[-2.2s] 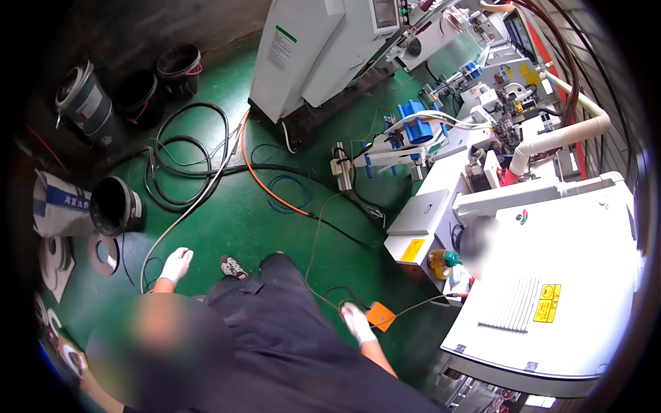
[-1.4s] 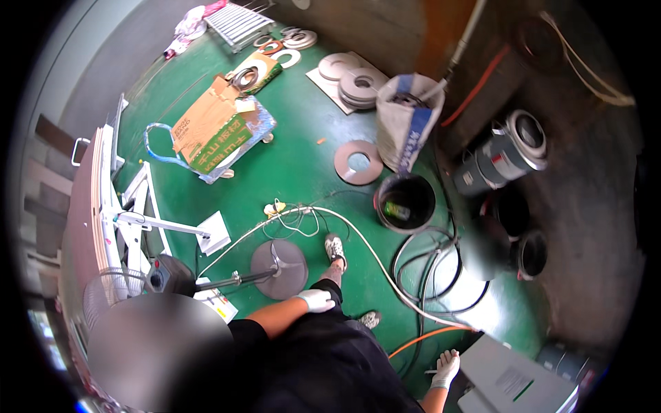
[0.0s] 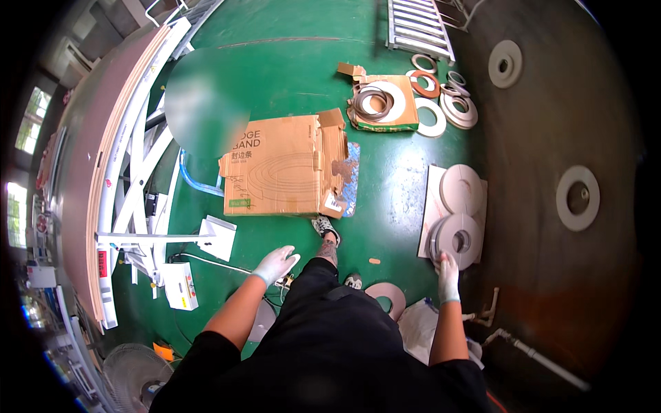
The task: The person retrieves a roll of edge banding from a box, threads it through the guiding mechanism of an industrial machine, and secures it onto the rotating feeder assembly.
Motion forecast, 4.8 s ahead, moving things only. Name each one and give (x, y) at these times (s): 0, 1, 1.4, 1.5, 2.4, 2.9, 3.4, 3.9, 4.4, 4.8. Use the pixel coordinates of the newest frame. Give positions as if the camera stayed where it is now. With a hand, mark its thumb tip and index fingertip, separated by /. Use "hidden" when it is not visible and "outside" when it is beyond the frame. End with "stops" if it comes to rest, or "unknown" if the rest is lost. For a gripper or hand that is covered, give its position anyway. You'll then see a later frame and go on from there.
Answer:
brown edge banding roll: hidden (316, 137) (316, 137) (316, 137) (316, 145) (316, 148) (329, 158) (412, 194) (332, 261) (285, 310)
left hand: (297, 257)/(292, 249) (302, 203)/(294, 207) (273, 199)/(267, 201) (274, 200)/(269, 202) (286, 319)/(284, 321) (337, 300)/(338, 300) (412, 312)/(414, 312) (425, 308)/(426, 306) (367, 357)/(371, 355) (336, 385)/(341, 380)
right hand: (442, 253)/(438, 252) (443, 194)/(438, 199) (412, 217)/(412, 219) (401, 207)/(402, 208) (297, 197)/(292, 193) (301, 197)/(293, 191) (344, 199)/(355, 191) (411, 194)/(411, 191) (353, 238)/(354, 235) (297, 291)/(300, 291)

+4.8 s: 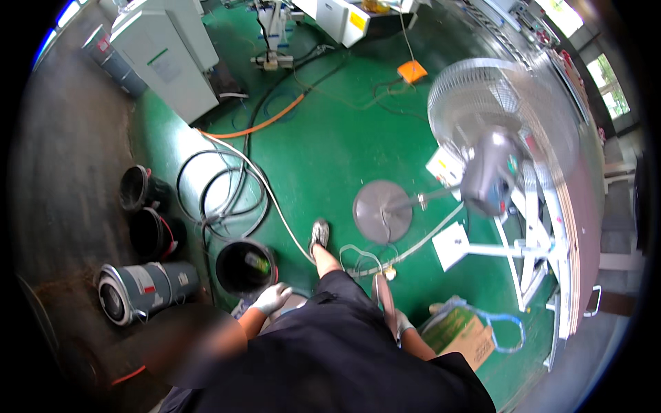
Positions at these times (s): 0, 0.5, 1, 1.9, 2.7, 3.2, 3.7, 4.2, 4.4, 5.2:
brown edge banding roll: (384, 301) (329, 131) (308, 39) (332, 42) (297, 2) outside outside outside outside outside
white feeder stand with blue rollers: (275, 29) (275, 29) (275, 29) (262, 17) (238, 11) (240, 1) outside stops
left hand: (288, 289)/(284, 288) (221, 215)/(227, 219) (243, 20)/(241, 23) outside outside outside outside outside outside outside
right hand: (381, 312)/(378, 311) (337, 137)/(335, 155) (323, 59)/(321, 70) (344, 44)/(348, 52) (303, 12)/(310, 20) outside/(300, 6) outside (336, 10)/(346, 13) (330, 8)/(339, 8) (323, 3)/(321, 5)

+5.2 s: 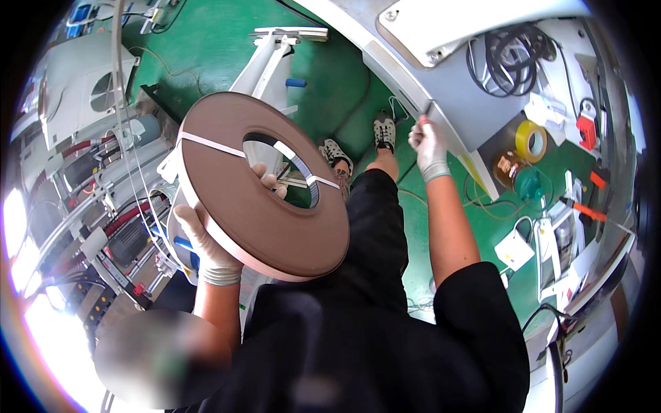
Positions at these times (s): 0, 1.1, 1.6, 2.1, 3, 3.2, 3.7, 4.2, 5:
brown edge banding roll: (263, 186) (283, 184) (266, 179) (261, 182) (299, 189) (298, 188) (310, 172) (337, 168) (315, 181)
small metal blade: (427, 109) (367, 167) (356, 152) (342, 158) (303, 177) (297, 175) (436, 112) (474, 98) (469, 92)
white binding strap: (212, 144) (200, 134) (168, 136) (156, 148) (250, 152) (245, 151) (272, 140) (297, 123) (370, 69)
white binding strap: (325, 182) (362, 161) (351, 145) (361, 137) hidden hidden (370, 164) (398, 168) (365, 180)
left hand: (173, 202)/(240, 157) (155, 196)/(228, 139) (130, 219)/(203, 141) (118, 231)/(180, 146) (259, 259)/(274, 209) (250, 254)/(270, 210) (275, 269)/(302, 190) (307, 252)/(335, 172) (302, 263)/(329, 188)
right hand: (424, 115)/(420, 125) (372, 175)/(367, 152) (364, 159)/(357, 141) (411, 132)/(409, 120) (321, 192)/(308, 144) (318, 187)/(296, 138) (365, 142)/(363, 121) (469, 103)/(470, 98) (385, 81)/(375, 103)

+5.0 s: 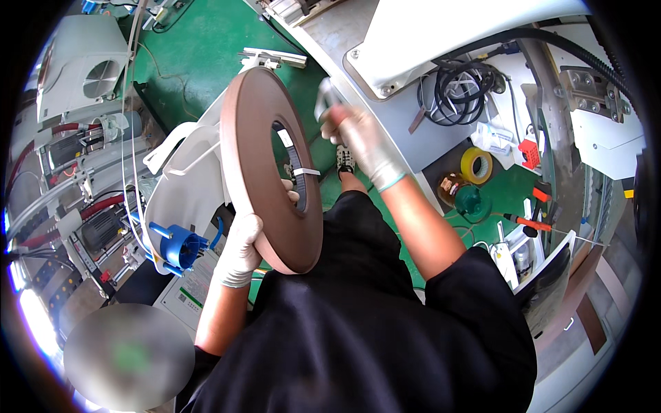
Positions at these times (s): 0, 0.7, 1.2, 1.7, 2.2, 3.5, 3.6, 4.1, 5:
brown edge banding roll: (272, 170) (262, 178) (249, 190) (225, 211) (254, 274) (238, 237) (238, 238) (232, 223) (209, 200)
white feeder stand with blue rollers: (191, 186) (191, 186) (191, 186) (191, 186) (177, 200) (142, 183) (157, 173) (167, 157) (148, 146)
white binding strap: (306, 172) (373, 148) hidden hidden hidden hidden hidden hidden hidden
left hand: (256, 218)/(282, 181) (238, 215)/(268, 183) (215, 222)/(248, 191) (227, 262)/(227, 213) (258, 284)/(267, 267) (253, 258)/(259, 246) (252, 258)/(258, 246) (243, 245)/(249, 234) (219, 225)/(225, 217)
right hand: (334, 108)/(325, 124) (386, 124)/(382, 125) (469, 97)/(468, 96) (368, 164)/(364, 158) (211, 167)/(207, 146) (162, 68)/(171, 68) (185, 19)/(190, 11) outside outside

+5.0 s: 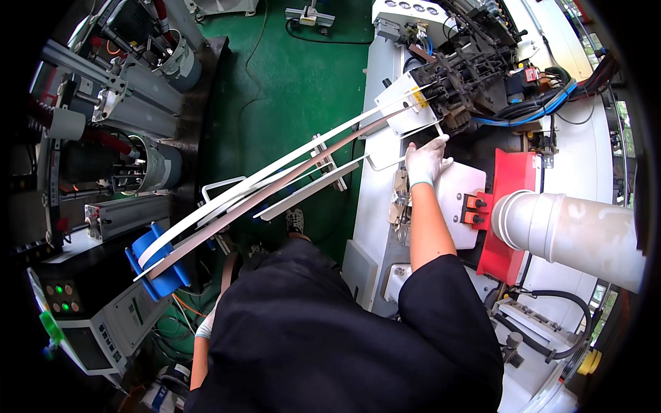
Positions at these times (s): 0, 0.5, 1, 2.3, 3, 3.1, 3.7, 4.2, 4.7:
brown edge banding roll: (229, 274) (227, 281) (228, 288) hidden hidden hidden (235, 309) (239, 315) (239, 326)
white feeder stand with blue rollers: (232, 206) (235, 210) (228, 217) (228, 246) (216, 239) (217, 239) (201, 248) stops
loose brown edge banding strip: (281, 183) (281, 183) (281, 183) (281, 183) (281, 183) (281, 183) (233, 204) (254, 231) (362, 172)
right hand: (414, 145)/(450, 137) (420, 145)/(449, 131) (313, 212)/(295, 222) (291, 190)/(266, 192) (298, 144)/(271, 152) (294, 141)/(269, 151) (331, 107)/(310, 108) (347, 107)/(332, 108) (417, 109)/(404, 112)

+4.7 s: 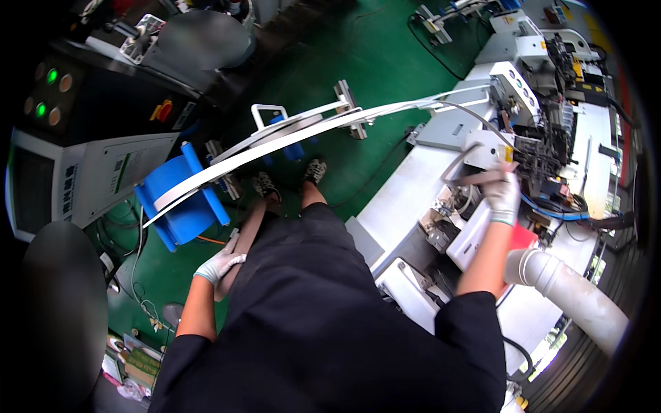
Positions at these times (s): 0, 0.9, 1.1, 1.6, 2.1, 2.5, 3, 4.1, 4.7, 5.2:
brown edge banding roll: (242, 246) (253, 210) (257, 215) (278, 204) (284, 204) (274, 221) (287, 184) (291, 146) (308, 137) (308, 135)
loose brown edge banding strip: (475, 178) (421, 161) (421, 161) (421, 161) (421, 161) (421, 161) (421, 161) (421, 161) (421, 161) hidden
black core ring: hidden hidden hidden hidden (339, 179) (326, 193) hidden hidden (330, 145) (337, 130)
left hand: (248, 257)/(239, 234) (254, 230)/(243, 205) (256, 219)/(255, 209) (269, 210)/(275, 207) (251, 203)/(269, 199) (217, 217)/(242, 203) (234, 197)/(250, 192) (252, 165)/(265, 157) (258, 148)/(270, 141) (262, 147)/(276, 135)
right hand: (511, 164)/(500, 158) (296, 130)/(290, 132) (311, 133)/(305, 134) (326, 164)/(323, 162) (340, 191)/(338, 191) (322, 194)/(318, 200) (347, 173)/(340, 175) (337, 120)/(330, 127) (329, 140)/(316, 140) (323, 139)/(315, 137)

